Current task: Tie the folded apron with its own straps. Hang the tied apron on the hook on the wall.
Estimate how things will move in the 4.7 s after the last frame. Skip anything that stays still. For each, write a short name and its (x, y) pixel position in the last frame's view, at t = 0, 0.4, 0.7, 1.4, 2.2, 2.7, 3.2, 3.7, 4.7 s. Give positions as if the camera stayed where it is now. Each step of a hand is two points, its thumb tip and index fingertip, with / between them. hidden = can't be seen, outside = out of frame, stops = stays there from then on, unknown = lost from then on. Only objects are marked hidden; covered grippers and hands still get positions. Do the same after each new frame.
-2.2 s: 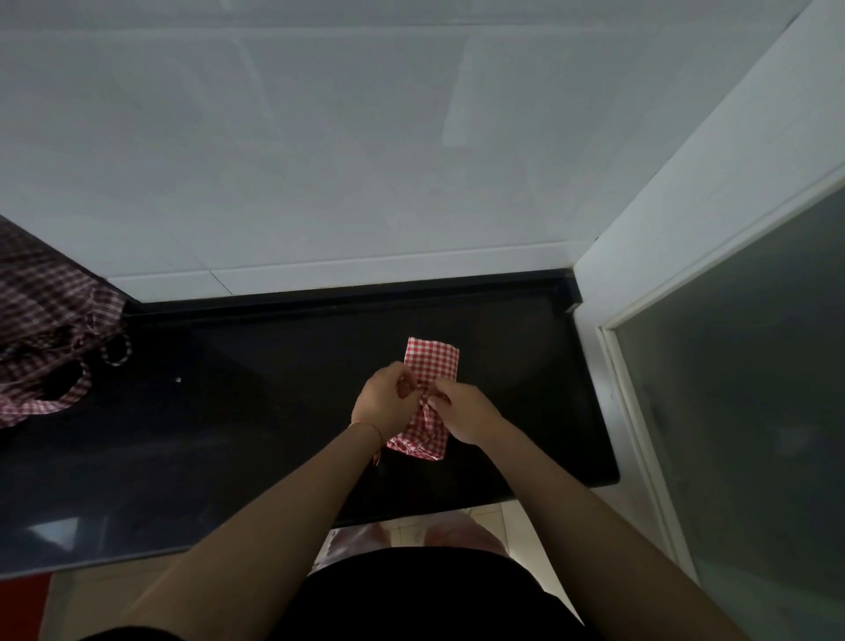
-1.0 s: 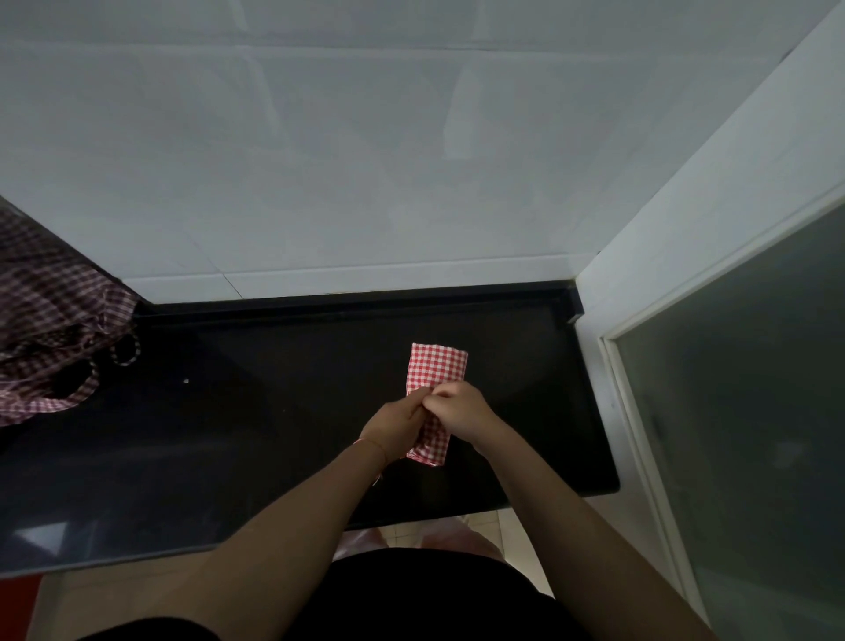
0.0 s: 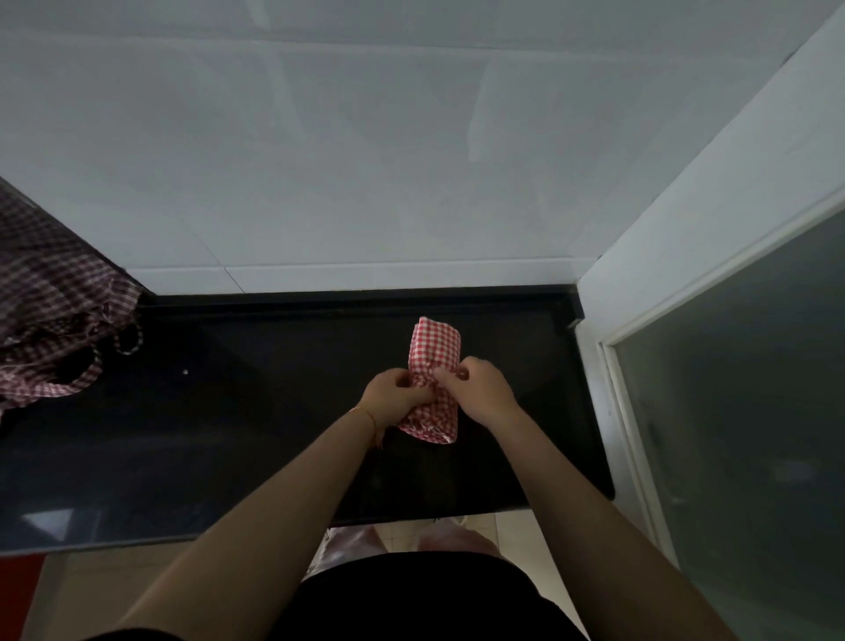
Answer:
rolled red and white checkered apron: (432, 379) (443, 283) (442, 233) outside hidden hidden hidden hidden hidden
left hand: (436, 392)/(425, 382) (451, 302)/(448, 289) (451, 238)/(434, 241) outside unknown
right hand: (437, 366)/(451, 376) (464, 267)/(467, 280) (431, 194)/(439, 202) outside unknown

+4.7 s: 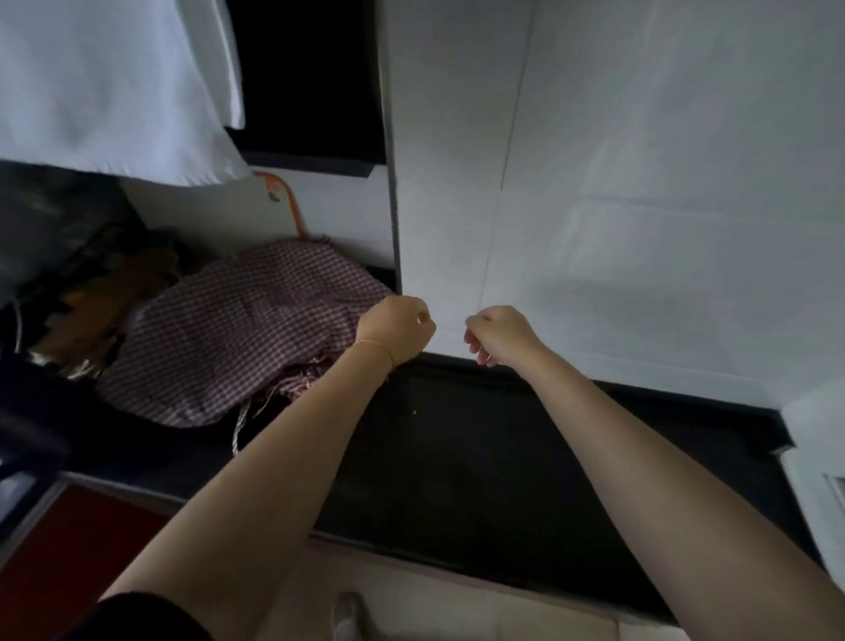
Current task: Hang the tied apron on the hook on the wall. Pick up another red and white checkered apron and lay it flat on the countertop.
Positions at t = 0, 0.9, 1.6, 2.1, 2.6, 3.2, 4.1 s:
large red and white plaid apron: (244, 330) (164, 289) (134, 314) (276, 335) (319, 381) (296, 384) (415, 380)
left hand: (423, 314)/(424, 324) (252, 309)/(262, 306) (268, 278)/(264, 286) (341, 307)/(330, 320) (343, 374)/(333, 365) (324, 366)/(313, 376) (502, 272)/(511, 274)
right hand: (475, 323)/(469, 343) (326, 342)/(330, 344) (339, 251)/(325, 269) (510, 308)/(514, 316) (384, 366)/(410, 351) (361, 345)/(380, 334) (551, 286)/(544, 243)

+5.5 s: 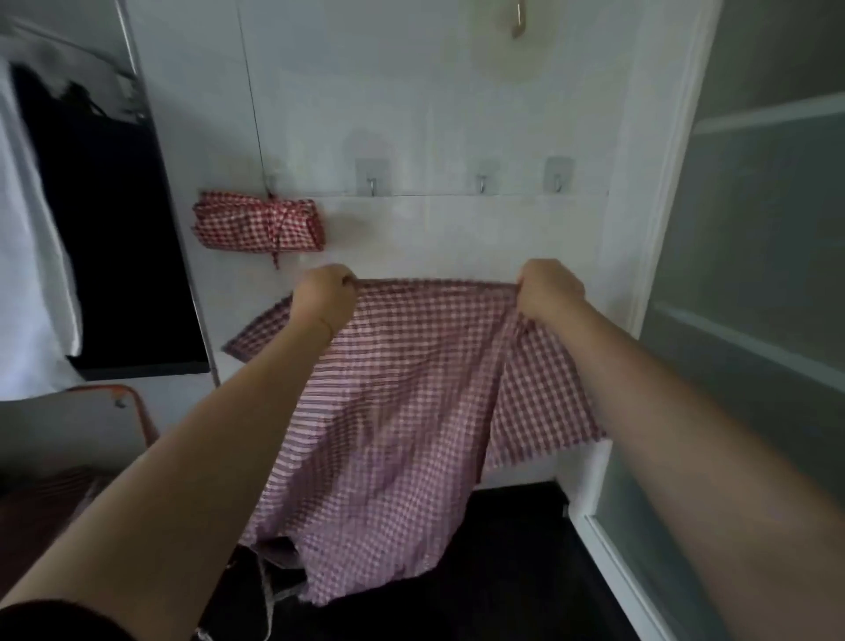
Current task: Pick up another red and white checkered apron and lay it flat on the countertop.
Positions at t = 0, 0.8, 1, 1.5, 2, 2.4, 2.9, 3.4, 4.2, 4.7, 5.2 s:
large red and white plaid apron: (403, 423) (474, 349) (468, 391) (449, 549) (431, 609) (422, 607) (412, 617) (406, 621) (382, 637) (368, 613) (395, 595)
left hand: (347, 278)/(353, 283) (297, 110)/(307, 131) (324, 206)/(319, 215) (350, 422)/(343, 404) (389, 594)/(386, 559) (348, 559)/(346, 552) (311, 575)/(299, 563) (314, 578)/(297, 562) (309, 570)/(302, 572) (325, 492)/(326, 504) (367, 446)/(373, 442)
right hand: (530, 294)/(527, 295) (668, 66)/(651, 71) (597, 185)/(586, 201) (508, 400)/(506, 392) (446, 581)/(463, 551) (487, 546)/(485, 539) (489, 551)/(496, 557) (471, 530)/(468, 543) (380, 579)/(361, 578) (358, 529)/(356, 530) (371, 442)/(370, 442)

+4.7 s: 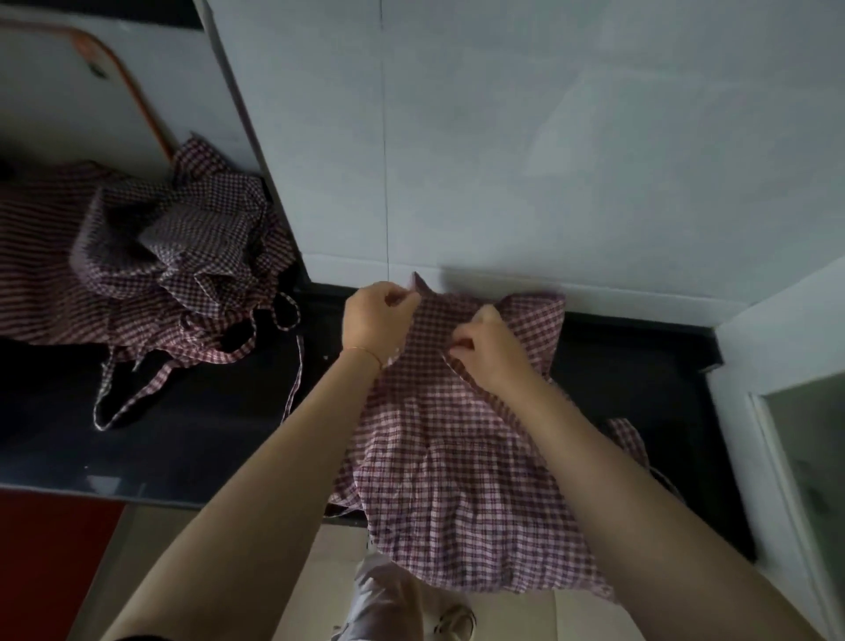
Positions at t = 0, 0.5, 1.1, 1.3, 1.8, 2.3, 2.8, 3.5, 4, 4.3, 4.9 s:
large red and white plaid apron: (456, 449) (524, 502) (617, 562) (644, 606) (736, 610) (801, 585) outside outside (835, 571) (803, 554) outside
left hand: (412, 292)/(411, 307) (519, 266)/(528, 258) (774, 195)/(807, 175) outside outside outside unknown
right hand: (451, 346)/(447, 344) (535, 264)/(532, 265) (794, 182)/outside (766, 280)/(777, 259) outside outside unknown

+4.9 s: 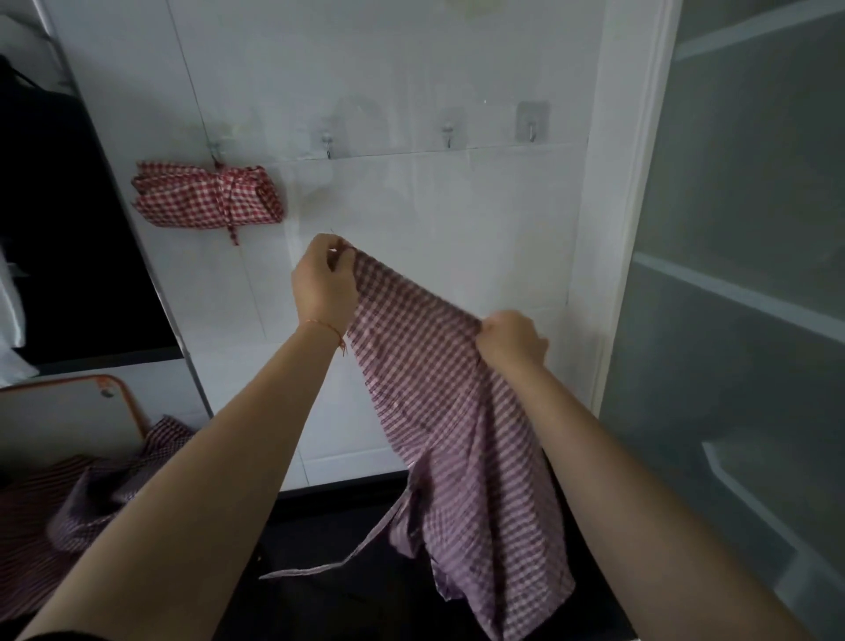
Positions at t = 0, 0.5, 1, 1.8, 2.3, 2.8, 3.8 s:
large red and white plaid apron: (462, 436) (424, 457) (404, 496) (403, 483) (460, 371) (417, 463) (402, 575)
left hand: (339, 249)/(347, 245) (379, 245)/(385, 239) (403, 302)/(409, 306) (344, 288)/(349, 285) (285, 264)/(291, 267) (248, 278)/(256, 277) (319, 597)/(316, 563)
right hand: (481, 333)/(480, 345) (434, 361)/(444, 345) (398, 333)/(399, 312) (438, 433)/(443, 420) (461, 312)/(469, 304) (488, 397)/(498, 388) (424, 592)/(415, 553)

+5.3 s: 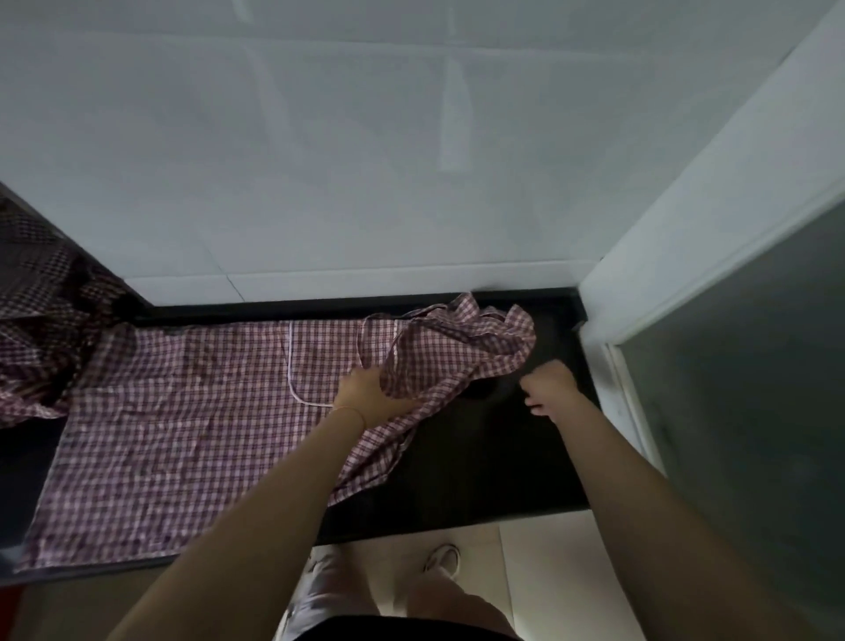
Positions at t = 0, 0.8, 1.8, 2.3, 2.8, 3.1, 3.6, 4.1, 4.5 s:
large red and white plaid apron: (257, 416) (274, 414) (274, 415) (272, 420) (269, 418) (263, 406) (264, 399) (271, 403) (283, 413)
left hand: (424, 401)/(389, 391) (401, 397)/(363, 371) (413, 402)/(373, 401) (421, 397)/(385, 398) (418, 363)/(413, 374) (381, 325)/(384, 330) (365, 336)/(370, 349) (374, 362)/(370, 364) (392, 400)/(373, 379)
right hand: (522, 383)/(530, 377) (486, 331)/(487, 328) (422, 361)/(426, 374) (447, 343)/(453, 320) (438, 320)/(436, 318) (434, 367)/(435, 372) (399, 347)/(403, 356) (423, 357)/(426, 361) (431, 417)/(435, 415)

